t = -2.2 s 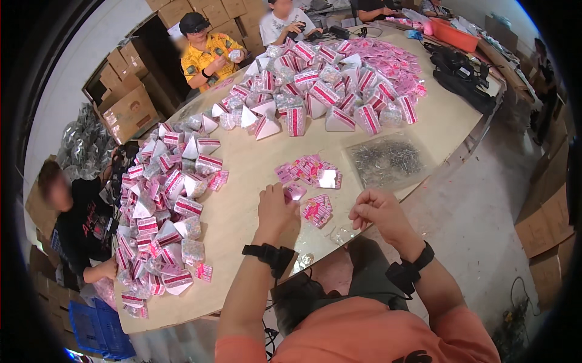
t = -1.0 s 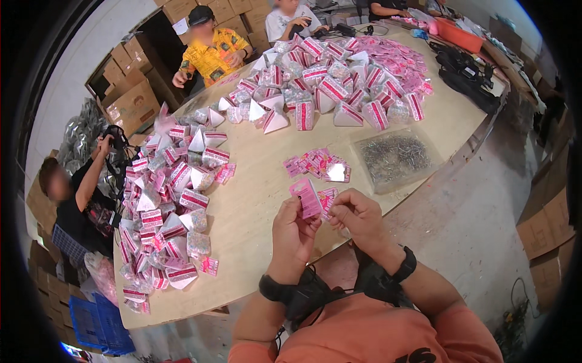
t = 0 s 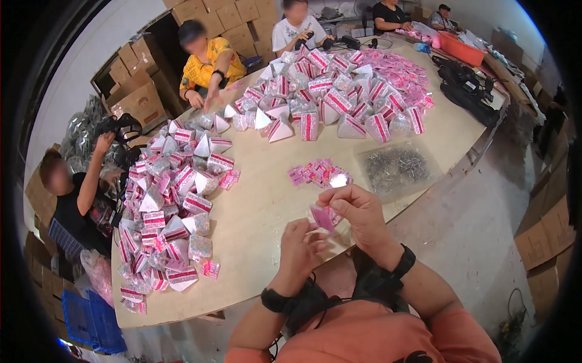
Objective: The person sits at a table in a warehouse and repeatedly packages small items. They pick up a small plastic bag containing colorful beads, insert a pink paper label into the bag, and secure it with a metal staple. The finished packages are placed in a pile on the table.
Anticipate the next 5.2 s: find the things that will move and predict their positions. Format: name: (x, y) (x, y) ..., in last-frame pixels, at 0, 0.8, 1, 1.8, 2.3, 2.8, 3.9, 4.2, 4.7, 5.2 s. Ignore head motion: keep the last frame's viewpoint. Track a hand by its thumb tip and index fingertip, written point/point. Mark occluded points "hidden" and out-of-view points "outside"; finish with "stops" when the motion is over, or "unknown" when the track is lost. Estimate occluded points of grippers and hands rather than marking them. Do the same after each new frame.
pink paper label: (323, 218) (346, 248) (344, 251) hidden hidden hidden (371, 248) (370, 245) stops
pyramid bag of colorful beads: (280, 131) (280, 131) (280, 131) (280, 131) (280, 131) (280, 131) (283, 137) (273, 147) (272, 168) (272, 165)
left hand: (305, 221)/(310, 220) (312, 225)/(309, 223) (313, 239)/(319, 210) (307, 232)/(305, 236) (296, 225)/(296, 234) (295, 228)/(297, 237) (285, 144)/(277, 126) (275, 152)/(269, 139) (266, 162)/(253, 151) (271, 170)/(267, 159)
right hand: (333, 202)/(331, 200) (320, 221)/(319, 226) (319, 231)/(320, 238) (315, 236)/(314, 232) (307, 238)/(311, 234) (317, 243)/(315, 238) (357, 226)/(350, 226) (356, 222)/(349, 223) (359, 217)/(351, 219) (357, 216)/(349, 218)

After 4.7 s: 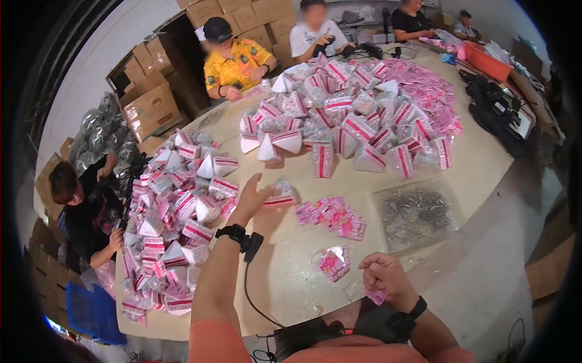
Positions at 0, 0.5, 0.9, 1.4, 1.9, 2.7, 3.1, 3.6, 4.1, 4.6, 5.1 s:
pyramid bag of colorful beads: (280, 194) (280, 193) (253, 194) (257, 248) (279, 266) (272, 272) (271, 274) (267, 276) (265, 279) (267, 281) (271, 286)
left hand: (273, 190)/(260, 175) (278, 201)/(275, 187) (244, 200)/(246, 192) (246, 260)/(259, 244) (292, 293)/(273, 261) (296, 293)/(269, 259) (299, 295)/(263, 258) (301, 294)/(254, 259) (302, 292)/(246, 263) (302, 292)/(246, 265) (306, 291)/(256, 265)
right hand: (367, 266)/(359, 267) (364, 266)/(356, 266) (364, 265)/(355, 265) (360, 260)/(352, 261) (313, 306)/(310, 293) (300, 298)/(299, 290) (301, 296)/(298, 289) (300, 297)/(298, 290) (303, 294)/(305, 290) (304, 292)/(309, 291) (304, 288)/(303, 266)

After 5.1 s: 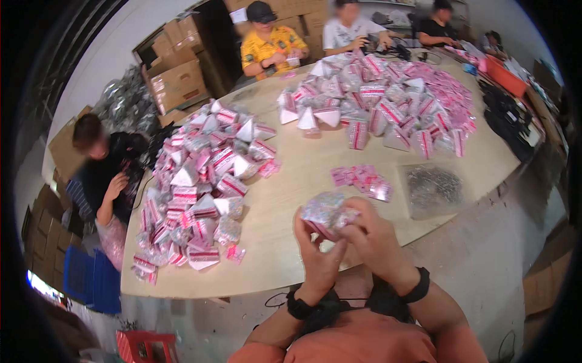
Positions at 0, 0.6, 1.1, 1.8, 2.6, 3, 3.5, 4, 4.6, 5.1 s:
pyramid bag of colorful beads: (327, 215) (240, 193) (210, 193) stops
pink paper label: hidden hidden (362, 222) (359, 220) (338, 204) (344, 212) (352, 215) (353, 214) (350, 217) (349, 221)
left hand: (345, 239)/(301, 209) (254, 207)/(236, 197) (222, 211)/(213, 195) (350, 210)/(346, 205) (341, 189)/(341, 196) (343, 192)/(344, 198) (346, 201)/(346, 206) (344, 202)/(345, 207) (347, 203)/(347, 208) (348, 205)/(350, 209)
right hand: (349, 227)/(350, 206) (378, 225)/(373, 222) (432, 198)/(432, 193) (432, 192)/(431, 191) (438, 180)/(437, 177) (435, 185)/(429, 179) (421, 184)/(422, 180) (433, 169)/(432, 164) (438, 173)/(437, 170) (440, 174)/(439, 168)

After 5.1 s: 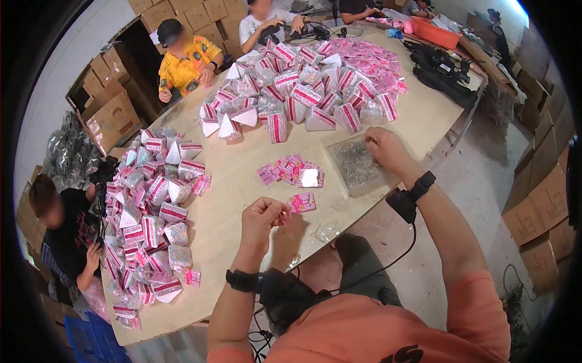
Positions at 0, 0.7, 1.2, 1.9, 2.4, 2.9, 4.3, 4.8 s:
pink paper label: (286, 217) (287, 223) hidden hidden (308, 235) (308, 242) hidden hidden
small metal pin: (366, 140) (327, 178) (302, 199) (294, 210) (292, 217) (291, 223) (292, 236) (288, 237)
left hand: (278, 202)/(282, 206) (279, 208)/(283, 210) (285, 214)/(289, 214) (288, 219)/(296, 214) (288, 222)/(289, 223) (286, 222)/(285, 228) (289, 233)/(290, 243) (283, 236)/(284, 243)
right hand: (371, 143)/(369, 138) (335, 184)/(332, 177) (313, 200)/(309, 197) (306, 212)/(305, 210) (304, 213)/(303, 209) (295, 221)/(292, 224) (298, 243)/(295, 234) (294, 241)/(294, 238)

